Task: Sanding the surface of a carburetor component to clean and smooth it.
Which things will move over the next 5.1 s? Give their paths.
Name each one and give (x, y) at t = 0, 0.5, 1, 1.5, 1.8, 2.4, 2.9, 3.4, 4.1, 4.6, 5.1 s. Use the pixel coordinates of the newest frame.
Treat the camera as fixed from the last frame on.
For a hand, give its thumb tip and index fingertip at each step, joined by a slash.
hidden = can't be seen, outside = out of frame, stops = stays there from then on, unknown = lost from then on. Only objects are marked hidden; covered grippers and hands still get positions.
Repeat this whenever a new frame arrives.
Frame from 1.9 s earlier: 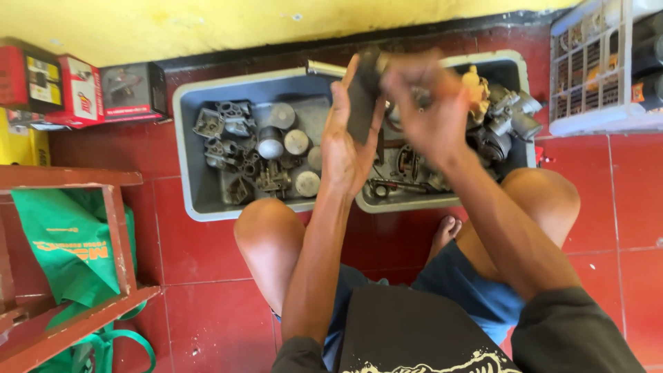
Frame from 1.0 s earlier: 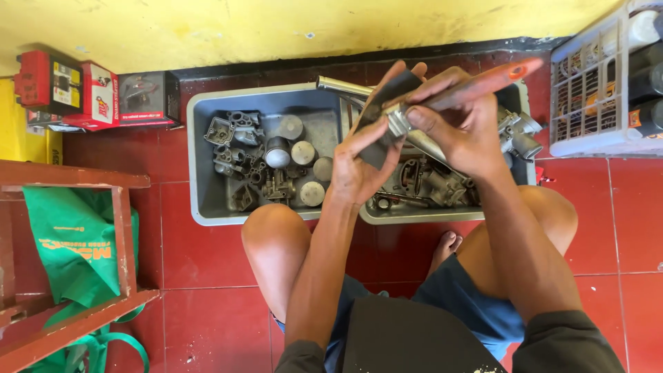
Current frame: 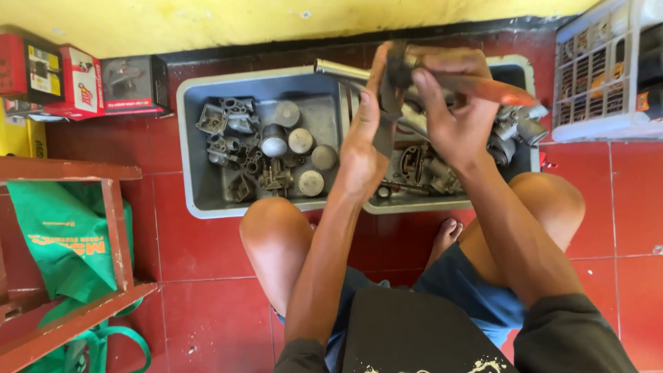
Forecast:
gray sandpaper piece: (387, 109) (372, 106) (386, 108) (381, 107) (381, 103) (384, 97) (384, 105) (365, 94) (360, 92) (445, 95) (502, 51)
orange-handled brush: (466, 85) (457, 85) (477, 82) (461, 112) (440, 131) (503, 48) (464, 88) hidden hidden (471, 136) (471, 136)
left hand: (367, 98)/(380, 48) (349, 93)/(366, 49) (352, 91)/(402, 62) (321, 84)/(405, 60) (314, 87)/(399, 60) (350, 93)/(377, 68) (369, 95)/(386, 76) (364, 96)/(361, 76) (345, 104)/(339, 75) (420, 98)/(413, 91) (443, 170)/(395, 145)
right hand: (418, 73)/(431, 62) (405, 84)/(408, 85) (416, 85)/(416, 74) (402, 105)/(397, 115) (381, 127)/(388, 122) (466, 38)/(467, 42) (413, 77)/(423, 69) (446, 58)/(464, 79) (450, 130)/(466, 134) (463, 82)/(461, 88) (541, 39)/(560, 8)

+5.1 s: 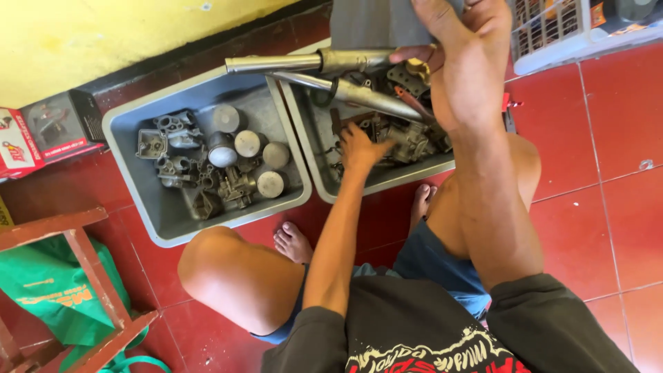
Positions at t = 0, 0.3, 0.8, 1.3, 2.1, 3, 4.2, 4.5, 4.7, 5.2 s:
gray sandpaper piece: (381, 23) (394, 12) (412, 8) (351, 70) (318, 73) (329, 73) (304, 114) (305, 117) (310, 117) (317, 124)
carburetor component with spring and pulley: (374, 131) (361, 139) (304, 81) (256, 100) (252, 102) (260, 92) (245, 119) (245, 117) (249, 116) (262, 114)
left hand: (398, 140)/(346, 124) (375, 152)/(350, 132) (295, 98)/(293, 43) (253, 117)/(227, 76) (262, 118)/(212, 82) (202, 115)/(226, 75) (210, 119)/(215, 122) (210, 118)/(217, 121) (215, 117)/(221, 118) (232, 119)/(236, 109)
right hand: outside outside outside (351, 56)/(353, 42) (314, 67)/(319, 57) (330, 75)/(321, 33) (300, 124)/(292, 113) (295, 128)/(300, 123) (301, 125)/(308, 122) (301, 133)/(304, 129)

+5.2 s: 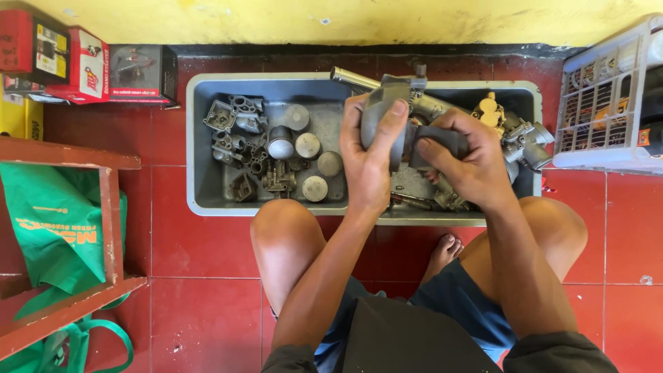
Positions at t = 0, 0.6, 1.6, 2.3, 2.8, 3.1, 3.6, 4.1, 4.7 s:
gray sandpaper piece: (439, 141) (439, 140) (430, 155) (429, 152) (429, 152) (429, 147) (419, 154) (432, 142) (429, 141)
left hand: (396, 110)/(385, 105) (412, 108)/(395, 106) (402, 102)/(389, 99) (409, 110)/(389, 103) (411, 107)/(394, 112) (413, 107)/(395, 108) (401, 98)/(386, 107) (418, 107)/(398, 115) (386, 105)/(373, 113)
right hand: (421, 143)/(425, 141) (416, 139)/(426, 148) (409, 144)/(419, 142) (415, 144)/(424, 133) (413, 143)/(419, 134) (415, 135)/(419, 132) (405, 148)/(408, 143) (409, 136)/(412, 133) (412, 129)/(415, 126)

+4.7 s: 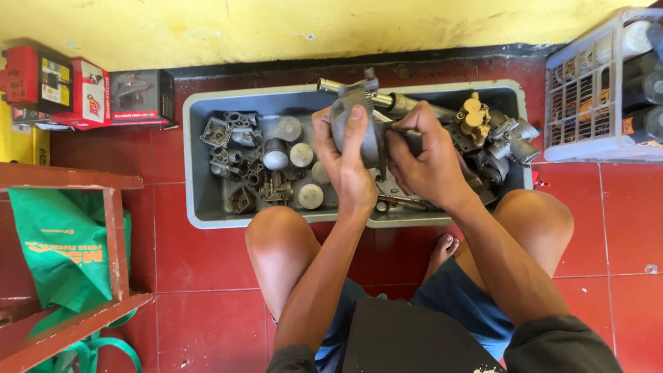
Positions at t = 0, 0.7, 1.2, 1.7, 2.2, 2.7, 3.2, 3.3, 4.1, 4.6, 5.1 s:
carburetor component with spring and pulley: (358, 120) (367, 127) (369, 125) (371, 126) (373, 128) (370, 128) (373, 128) (367, 124) (359, 122) (368, 127) (371, 126)
left hand: (359, 109)/(350, 117) (378, 120)/(364, 122) (376, 118)/(366, 124) (383, 114)/(370, 121) (386, 115)/(373, 122) (380, 113)/(369, 123) (382, 113)/(370, 123) (370, 108)/(363, 118) (362, 105)/(352, 121) (379, 114)/(365, 124) (379, 115)/(369, 121)
right hand: (392, 131)/(394, 128) (400, 137)/(397, 135) (404, 139)/(405, 123) (397, 148)/(399, 134) (403, 143)/(404, 130) (399, 139)/(400, 128) (404, 138)/(404, 125) (395, 150)/(396, 137) (396, 146)/(395, 135) (400, 140)/(397, 130) (394, 147)/(394, 135)

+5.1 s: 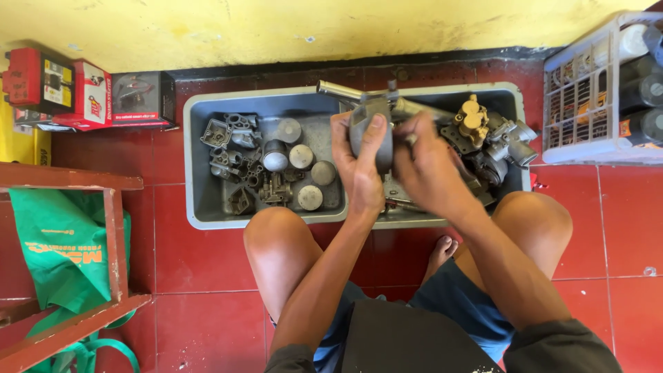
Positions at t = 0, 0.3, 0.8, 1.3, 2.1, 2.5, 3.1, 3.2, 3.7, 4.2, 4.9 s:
gray sandpaper piece: (405, 143) (406, 143) (412, 159) (429, 130) (421, 160) (406, 159) (406, 158) (411, 151) (406, 153) (399, 160) (432, 147)
carburetor component with spring and pulley: (372, 127) (374, 128) (359, 123) (365, 121) (384, 126) (371, 124) (367, 124) (373, 127) (369, 127) (361, 125) (357, 124)
left hand: (380, 116)/(370, 123) (384, 117)/(372, 126) (334, 104)/(342, 114) (350, 106)/(347, 108) (364, 105)/(383, 93) (344, 113)/(356, 105) (342, 114)/(350, 101) (344, 117)/(351, 108) (342, 121)/(351, 116) (337, 119)/(346, 114) (326, 107)/(355, 104)
right hand: (395, 149)/(394, 137) (398, 149)/(397, 140) (405, 158)/(396, 146) (434, 125)/(431, 112) (397, 151)/(401, 141) (387, 153)/(388, 142) (389, 146)/(385, 140) (391, 137)/(387, 131) (389, 137)/(386, 132) (378, 147)/(381, 142) (418, 134)/(412, 125)

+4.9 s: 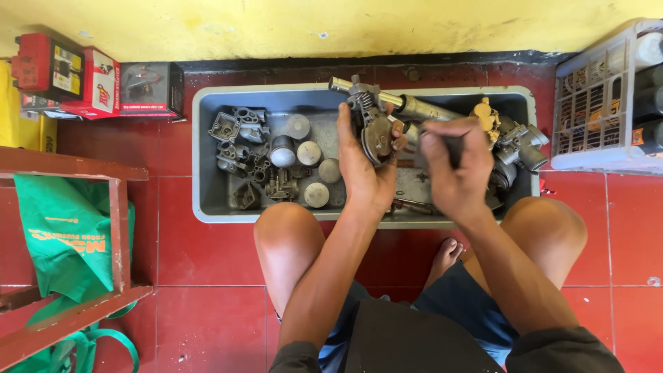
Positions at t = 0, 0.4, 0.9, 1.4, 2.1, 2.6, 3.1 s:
gray sandpaper piece: (448, 148) (421, 158) (421, 156) (420, 165) (411, 168) stops
carburetor component with spring and pulley: (371, 122) (388, 126) (385, 126) (387, 124) (382, 124) stops
left hand: (341, 104)/(369, 102) (362, 105)/(382, 106) (360, 113)/(374, 110) (359, 115)/(370, 114) stops
right hand: (434, 135)/(428, 125) (409, 148)/(405, 139) (409, 144)/(407, 137) (404, 148)/(400, 147) (393, 156)/(390, 149) (389, 162)/(387, 155) (395, 162)/(393, 154)

